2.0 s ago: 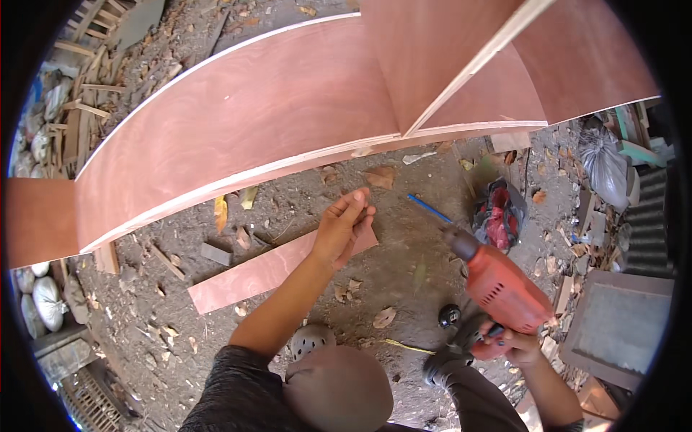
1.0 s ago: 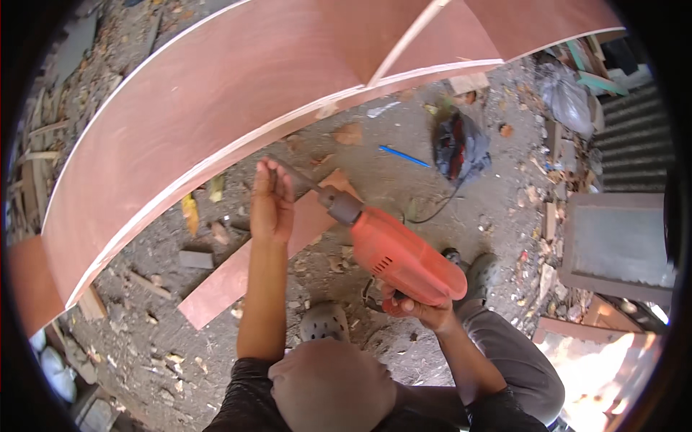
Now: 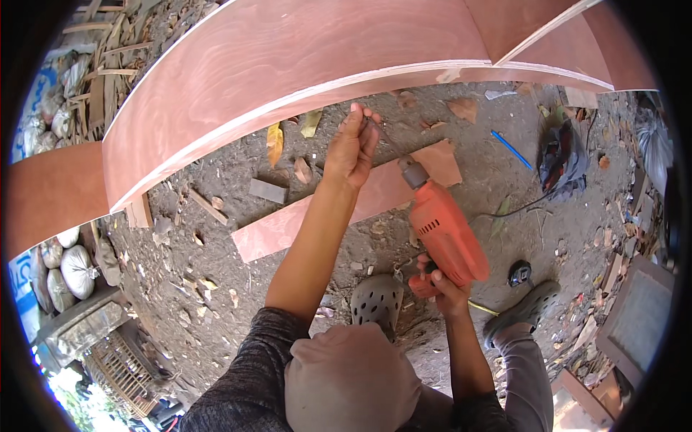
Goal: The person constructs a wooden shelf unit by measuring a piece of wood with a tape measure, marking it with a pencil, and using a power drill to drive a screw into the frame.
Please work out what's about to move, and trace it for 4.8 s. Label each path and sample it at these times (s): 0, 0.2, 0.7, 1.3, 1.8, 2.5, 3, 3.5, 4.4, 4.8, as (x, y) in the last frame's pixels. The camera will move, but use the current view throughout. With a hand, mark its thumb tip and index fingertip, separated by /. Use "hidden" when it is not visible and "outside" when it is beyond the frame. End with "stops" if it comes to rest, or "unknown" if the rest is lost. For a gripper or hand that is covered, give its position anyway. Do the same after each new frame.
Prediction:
orange power drill: (443, 232) (443, 232) (432, 224) (439, 240) (423, 227) (409, 220) (407, 217) (404, 216) (402, 216) (403, 210)
small dark screw: hidden hidden hidden (437, 87) (395, 90) (379, 88) stops
left hand: (354, 105)/(364, 113) (356, 103)/(365, 112) (378, 92)/(385, 96) (439, 100)/(443, 104) (402, 100)/(407, 104) (386, 97)/(389, 103) (387, 93)/(389, 99) (386, 93)/(389, 99) (402, 157)/(393, 150) (422, 217)/(411, 190)
right hand: (434, 274)/(434, 248) (435, 274)/(434, 248) (414, 262)/(418, 237) (419, 278)/(414, 254) (404, 266)/(408, 243) (389, 255)/(392, 231) (388, 251)/(392, 228) (384, 251)/(389, 228) (380, 250)/(385, 230) (380, 250)/(381, 229)

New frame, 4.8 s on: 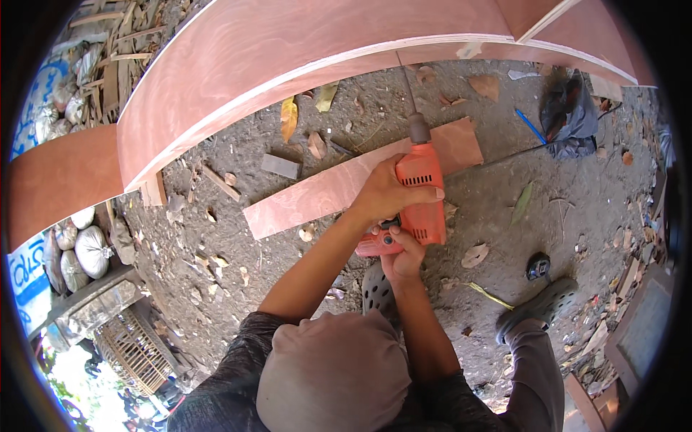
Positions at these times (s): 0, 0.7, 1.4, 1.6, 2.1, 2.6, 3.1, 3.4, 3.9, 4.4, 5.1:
orange power drill: (421, 189) (419, 184) (420, 179) (420, 179) (421, 174) (421, 175) (421, 175) (421, 174) (424, 173) (478, 200) hidden
left hand: (440, 196)/(429, 168) (435, 189)/(426, 158) (434, 178)/(427, 155) (434, 179)/(424, 160) (433, 171)/(423, 153) (431, 166)/(422, 151) (432, 161)/(424, 146) (430, 161)/(420, 148) (437, 160)/(423, 146) (452, 181)/(454, 152) (377, 183)/(375, 150)
right hand: (395, 230)/(396, 209) (389, 226)/(395, 206) (392, 219)/(393, 201) (394, 219)/(394, 200) (392, 214)/(397, 190) (386, 212)/(401, 187) (388, 210)/(400, 188) (389, 207)/(399, 187) (397, 209)/(407, 184) (458, 245)/(467, 212) unknown

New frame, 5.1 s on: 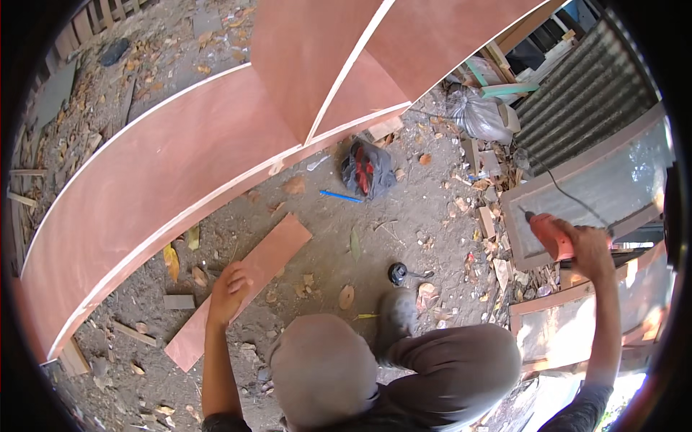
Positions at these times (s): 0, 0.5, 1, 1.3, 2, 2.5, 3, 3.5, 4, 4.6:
orange power drill: (554, 235) (446, 245) (433, 248) (432, 250) (430, 251) (431, 251) (434, 251) (449, 237) stops
black plastic bag with red contents: (367, 168) (367, 168) (367, 168) (367, 168) (367, 168) (367, 168) (367, 168) (361, 170) (395, 192) (392, 225)
left hand: (252, 285)/(240, 264) (278, 193)/(242, 155) (359, 16)/outside (354, 16)/outside (356, 36)/outside (251, 180)/(251, 151) (253, 183)/(248, 153) (314, 222)/(297, 195) (387, 206)/(355, 182) (381, 249)/(390, 219)
right hand: (574, 261)/(558, 223) (454, 271)/(454, 240) (433, 270)/(440, 249) (430, 270)/(439, 250) (432, 273)/(436, 251) (434, 280)/(436, 255) (438, 283)/(438, 256) (372, 174)/(386, 150) (428, 189)/(427, 168) (410, 228)/(404, 219)

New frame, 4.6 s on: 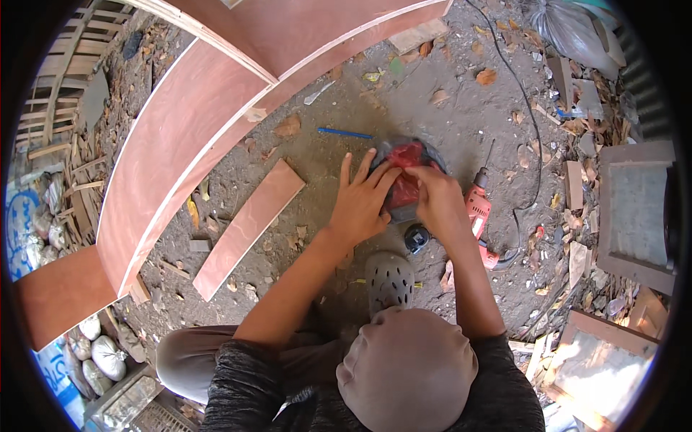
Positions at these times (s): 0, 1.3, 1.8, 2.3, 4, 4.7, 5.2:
black plastic bag with red contents: (407, 175) (404, 173) (433, 202) (419, 206) stops
left hand: (382, 208)/(396, 168) (378, 197)/(366, 163) (405, 242)/(411, 207) (225, 258)/(224, 235) unknown
right hand: (425, 185)/(415, 172) (418, 176)/(414, 162) (442, 196)/(442, 190) (446, 252)/(437, 193) (264, 313)/(227, 275) (274, 274)/(257, 230) (266, 282)/(257, 241)

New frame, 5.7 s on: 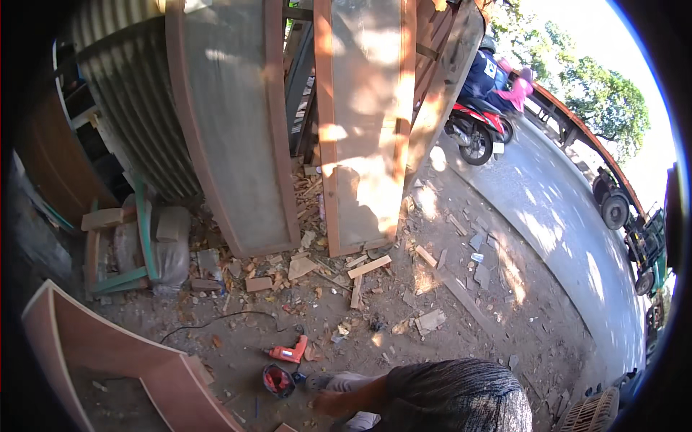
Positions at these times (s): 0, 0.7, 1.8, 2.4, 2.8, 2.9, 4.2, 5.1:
left hand: (298, 425)/(281, 417) outside outside unknown
right hand: (314, 418)/(304, 415) (366, 388)/(363, 385) (362, 349)/(361, 347) unknown

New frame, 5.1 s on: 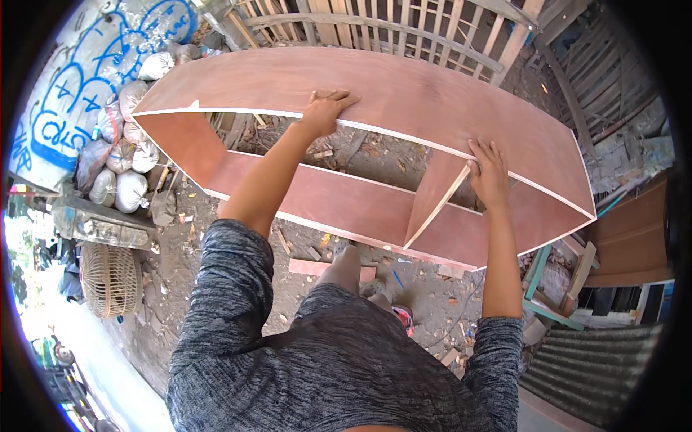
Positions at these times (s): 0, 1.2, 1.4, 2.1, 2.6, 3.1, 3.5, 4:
plywood shelf frame: (362, 173) (379, 130) (391, 129) (402, 132) (408, 117) (418, 100) (420, 108) (419, 124)
left hand: (327, 121)/(358, 97) (352, 74)/(375, 58) (350, 70)/(374, 56) (348, 59)/(374, 48) (356, 48)/(379, 38) (372, 38)/(386, 36) stops
right hand: (473, 161)/(474, 141) (439, 226)/(463, 219) (433, 249)/(455, 245) (422, 257)/(438, 260) (436, 216)/(453, 220) (442, 136)/(457, 146) (421, 152)/(434, 161) (388, 187)/(391, 206)

